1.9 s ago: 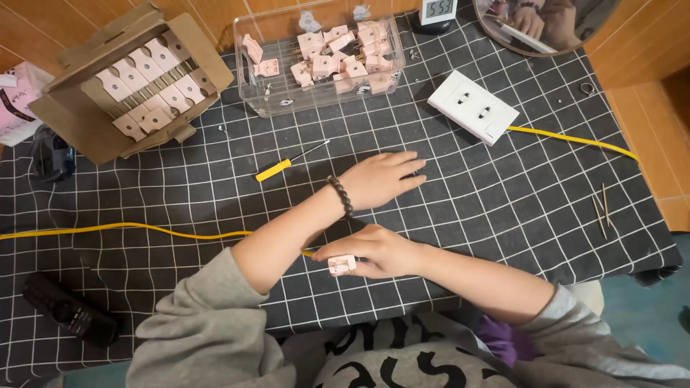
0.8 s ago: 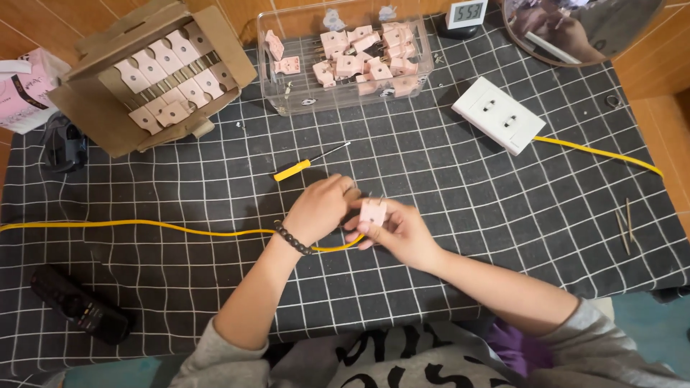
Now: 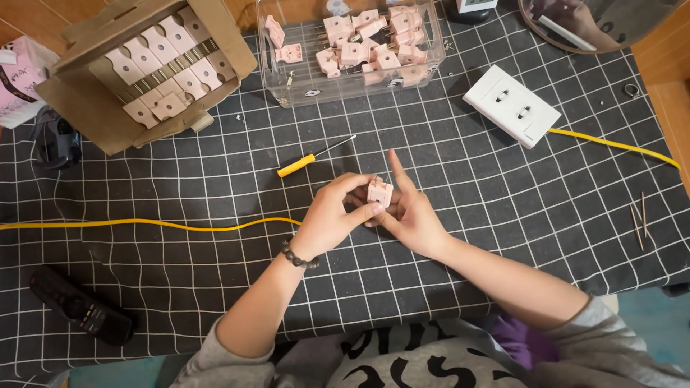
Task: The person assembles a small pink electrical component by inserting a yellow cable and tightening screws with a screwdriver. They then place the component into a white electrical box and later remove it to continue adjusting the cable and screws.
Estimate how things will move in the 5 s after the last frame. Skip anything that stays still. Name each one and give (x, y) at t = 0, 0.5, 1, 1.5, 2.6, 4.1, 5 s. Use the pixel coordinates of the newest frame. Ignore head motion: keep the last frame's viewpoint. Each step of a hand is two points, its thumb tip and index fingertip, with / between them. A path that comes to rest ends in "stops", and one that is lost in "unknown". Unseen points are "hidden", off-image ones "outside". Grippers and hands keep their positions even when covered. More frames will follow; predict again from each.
pink plug with yellow cable: (379, 193) (376, 197) (376, 198) (348, 175) (371, 190) (408, 155) (397, 157)
yellow-handled screwdriver: (310, 158) (310, 158) (310, 158) (310, 158) (310, 158) (344, 192) (355, 193)
left hand: (381, 207)/(378, 179) (377, 209)/(381, 187) (373, 211)/(375, 190) (349, 180)/(349, 162) (370, 197)/(369, 175) (347, 196)/(341, 186) (352, 202)/(364, 197)
right hand: (375, 210)/(394, 151) (371, 217)/(390, 155) (370, 219)/(387, 156) (351, 228)/(346, 204) (376, 184)/(373, 192) (394, 165)/(404, 164) (388, 170)/(401, 159)

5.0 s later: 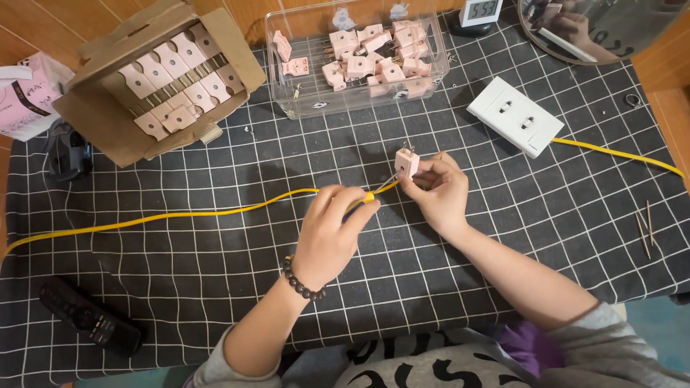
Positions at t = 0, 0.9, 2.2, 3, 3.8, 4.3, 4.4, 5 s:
pink plug with yellow cable: (406, 163) (403, 165) (410, 156) (410, 158) (412, 160) (405, 168) (404, 169) (418, 186)
yellow-handled screwdriver: (368, 198) (368, 202) (363, 193) (366, 194) (356, 190) (313, 159) (308, 165) (314, 167)
left hand: (365, 207)/(376, 202) (370, 212)/(373, 209) (357, 206)/(364, 186) (360, 206)/(368, 190) (347, 195)/(356, 182) (299, 173)/(315, 168) (297, 177)/(309, 169) (400, 235)/(404, 215)
right hand: (398, 176)/(411, 165) (396, 178)/(408, 165) (403, 169)/(410, 160) (404, 173)/(415, 161) (402, 175)/(415, 163) (397, 180)/(408, 176) (391, 180)/(403, 178) (425, 184)/(403, 164)

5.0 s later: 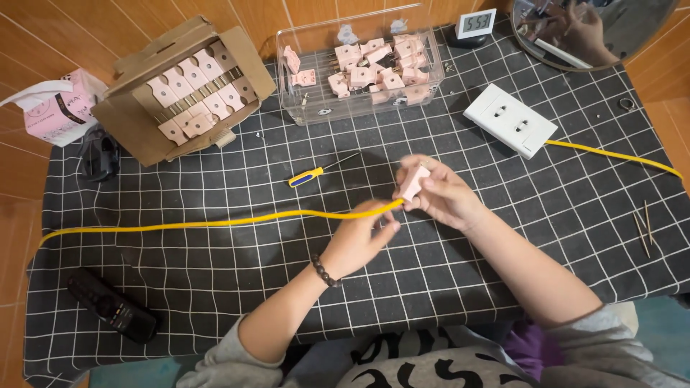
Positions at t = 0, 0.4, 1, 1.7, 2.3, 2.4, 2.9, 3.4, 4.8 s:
pink plug with yellow cable: (414, 182) (388, 208) (376, 189) (371, 188) stops
white socket box with yellow cable: (511, 120) (511, 120) (502, 119) (385, 194) stops
left hand: (397, 228)/(402, 210) (381, 212)/(383, 184) (370, 191)/(376, 174) (377, 198)/(377, 178) (378, 219)/(367, 168) (379, 219)/(367, 167) (381, 219)/(372, 170) stops
right hand: (420, 179)/(401, 163) (393, 198)/(387, 205) (489, 142)/(529, 128) (391, 223)/(393, 172) (395, 220)/(395, 170) (397, 222)/(398, 159) (399, 221)/(390, 173) (398, 220)/(389, 166) (398, 220)/(389, 167)

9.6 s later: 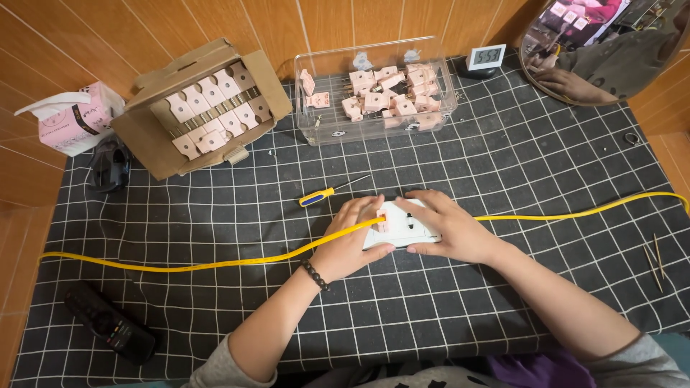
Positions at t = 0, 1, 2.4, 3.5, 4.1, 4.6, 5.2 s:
pink plug with yellow cable: (382, 222) (382, 222) (382, 222) (382, 222) (382, 222) (382, 222) (400, 209)
left hand: (390, 246)/(384, 195) (389, 245)/(382, 197) (389, 245)/(380, 192) (390, 245)/(383, 193) (388, 244)/(381, 192) (390, 244)/(383, 197) (401, 215)/(401, 197)
right hand: (409, 249)/(399, 202) (408, 248)/(399, 194) (407, 249)/(396, 198) (409, 249)/(402, 190) (409, 251)/(404, 188) (408, 249)/(403, 196) (409, 246)/(405, 196)

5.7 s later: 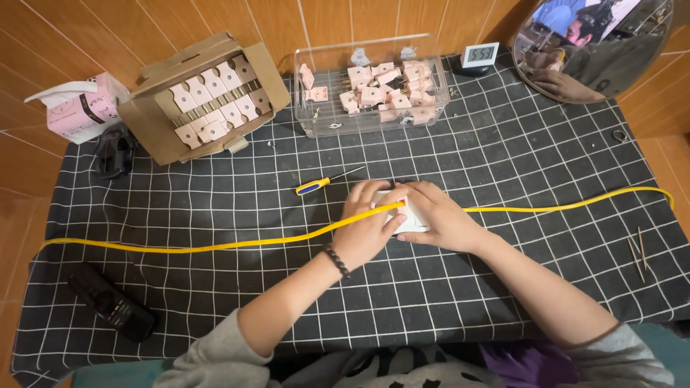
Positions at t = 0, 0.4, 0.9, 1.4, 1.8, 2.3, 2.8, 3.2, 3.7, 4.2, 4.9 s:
left hand: (401, 215)/(405, 190) (381, 239)/(382, 192) (378, 235)/(377, 191) (379, 235)/(375, 186) (378, 235)/(375, 187) (379, 236)/(377, 189) stops

